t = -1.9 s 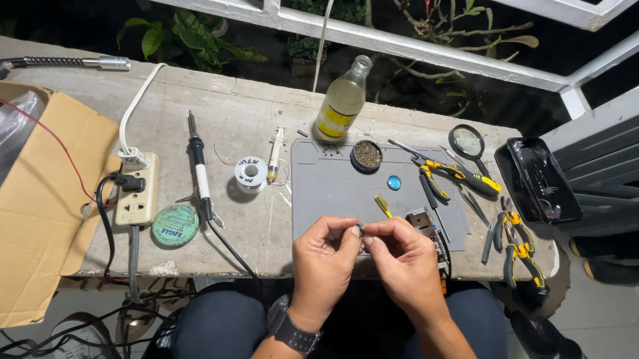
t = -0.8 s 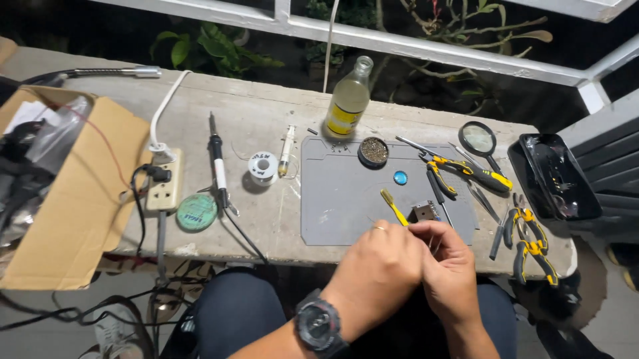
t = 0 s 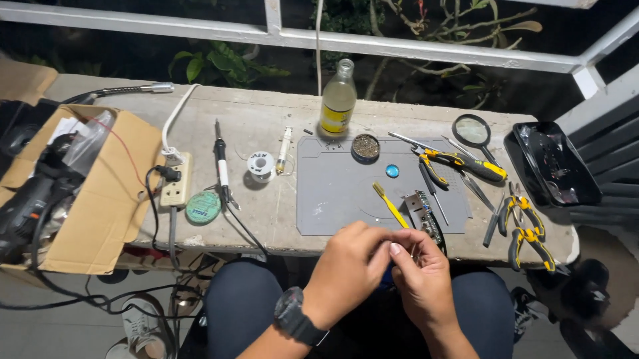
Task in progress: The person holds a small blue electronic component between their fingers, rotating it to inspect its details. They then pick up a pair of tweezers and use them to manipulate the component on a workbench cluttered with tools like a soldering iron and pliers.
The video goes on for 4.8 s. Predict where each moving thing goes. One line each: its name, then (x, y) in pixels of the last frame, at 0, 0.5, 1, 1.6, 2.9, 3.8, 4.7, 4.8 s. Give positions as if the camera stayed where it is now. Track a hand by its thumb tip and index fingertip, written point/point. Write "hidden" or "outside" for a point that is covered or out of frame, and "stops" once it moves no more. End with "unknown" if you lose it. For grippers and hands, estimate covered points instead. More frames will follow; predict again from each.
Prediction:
small blue electronic component: hidden (379, 252) (377, 260) (371, 267) (375, 273) (382, 274) (373, 261) (373, 260)
left hand: (386, 247)/(397, 238) (374, 257)/(383, 242) (371, 260)/(385, 248) (367, 269)/(376, 262) (372, 273)/(377, 268) (378, 274)/(384, 269) (368, 262)/(372, 256) (369, 263)/(372, 249)
right hand: (394, 246)/(394, 237) (388, 257)/(381, 247) (384, 263)/(383, 257) (376, 272)/(375, 266) (387, 285)/(382, 281) (397, 286)/(389, 283) (387, 277)/(381, 271) (388, 276)/(382, 270)

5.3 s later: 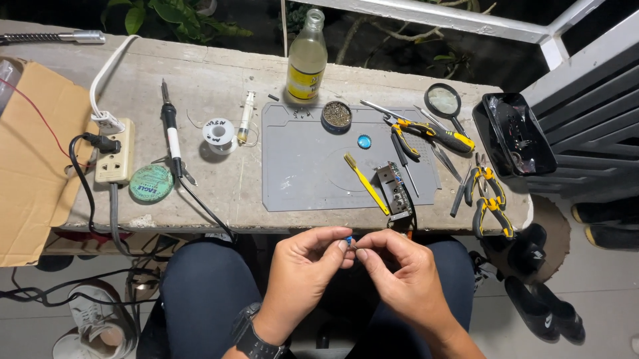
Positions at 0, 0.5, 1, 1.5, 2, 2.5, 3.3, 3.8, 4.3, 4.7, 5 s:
small blue electronic component: (348, 241) (351, 243) (347, 242) (340, 235) (347, 241) (356, 248) (361, 251) stops
left hand: (345, 243)/(351, 233) (346, 246)/(354, 236) (339, 242)/(349, 232) (337, 236)/(342, 226) (342, 243)/(348, 234) (350, 251)/(356, 243) (353, 253)/(361, 248) stops
right hand: (361, 252)/(357, 249) (362, 252)/(357, 249) (356, 245)/(352, 243) (358, 245)/(354, 240) (359, 249)/(360, 241) (363, 249)/(360, 246) (367, 250)/(366, 252) (367, 254)/(365, 256) stops

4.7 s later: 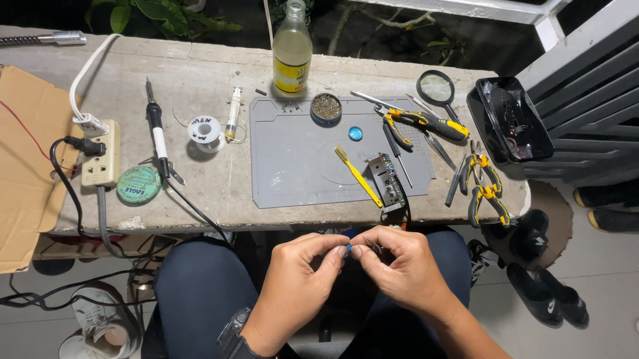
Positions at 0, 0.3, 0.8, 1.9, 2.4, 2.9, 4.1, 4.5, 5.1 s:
right hand: (355, 247)/(352, 250) (355, 249)/(355, 253) (360, 253)/(361, 258) (353, 257)/(344, 250) (353, 255)/(344, 249) (350, 250)/(341, 246) (355, 246)/(351, 232) (350, 253)/(353, 247) (343, 254)/(347, 250)

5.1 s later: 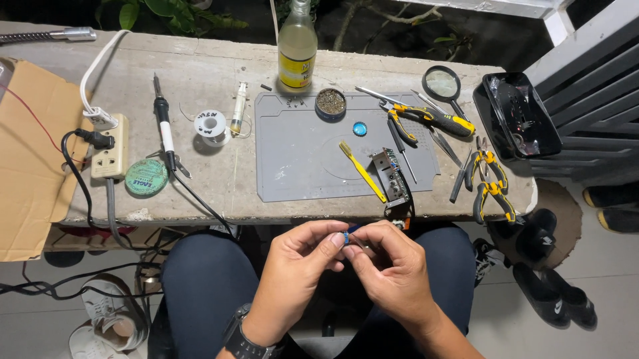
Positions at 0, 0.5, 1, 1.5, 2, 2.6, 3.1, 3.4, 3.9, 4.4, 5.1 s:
left hand: (342, 238)/(349, 228) (332, 235)/(342, 225) (337, 236)/(345, 234) (339, 236)/(345, 232) (340, 235)/(348, 223) (345, 245)/(352, 241) (347, 247)/(353, 244) (342, 245)/(350, 242) stops
right hand: (347, 246)/(351, 243) (356, 252)/(350, 245) (355, 253)/(347, 247) (356, 250)/(348, 245) (361, 241)/(357, 234) (356, 246)/(355, 250) (356, 248)/(356, 252) (352, 247)/(354, 254) stops

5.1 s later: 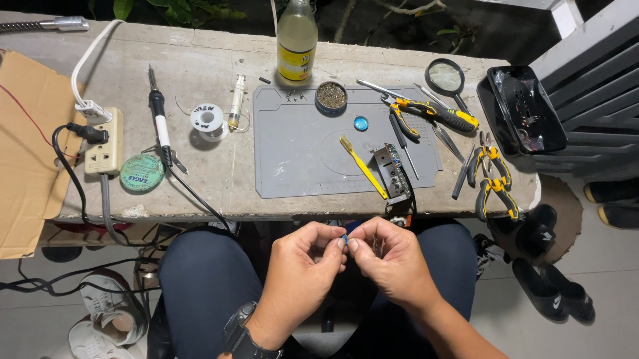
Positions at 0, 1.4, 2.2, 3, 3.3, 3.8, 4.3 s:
small blue electronic component: (345, 239) (334, 244) (335, 245) (301, 237) (307, 266) (306, 277) (324, 294)
slim metal tweezers: hidden (382, 235) (379, 237) (326, 177) (311, 160) (308, 176) (308, 176)
left hand: (341, 241)/(348, 238) (335, 244)/(336, 242) (334, 245)/(338, 244) (305, 242)/(306, 231) (304, 264)/(307, 264) (303, 276)/(313, 268) (323, 295)/(334, 280)
right hand: (350, 242)/(349, 246) (360, 241)/(359, 236) (352, 242)/(358, 237) (352, 218)/(350, 209) (319, 184)/(327, 182) (318, 281)/(312, 275) (331, 305)/(330, 301)

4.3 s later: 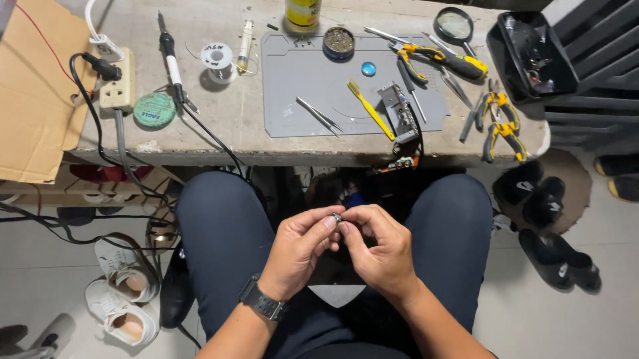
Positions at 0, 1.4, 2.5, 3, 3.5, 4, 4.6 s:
right hand: (344, 223)/(343, 219) (359, 219)/(357, 219) (359, 214)/(355, 222) (355, 215)/(352, 219) (354, 217)/(352, 217) (353, 218)/(352, 214) (356, 216)/(355, 212)

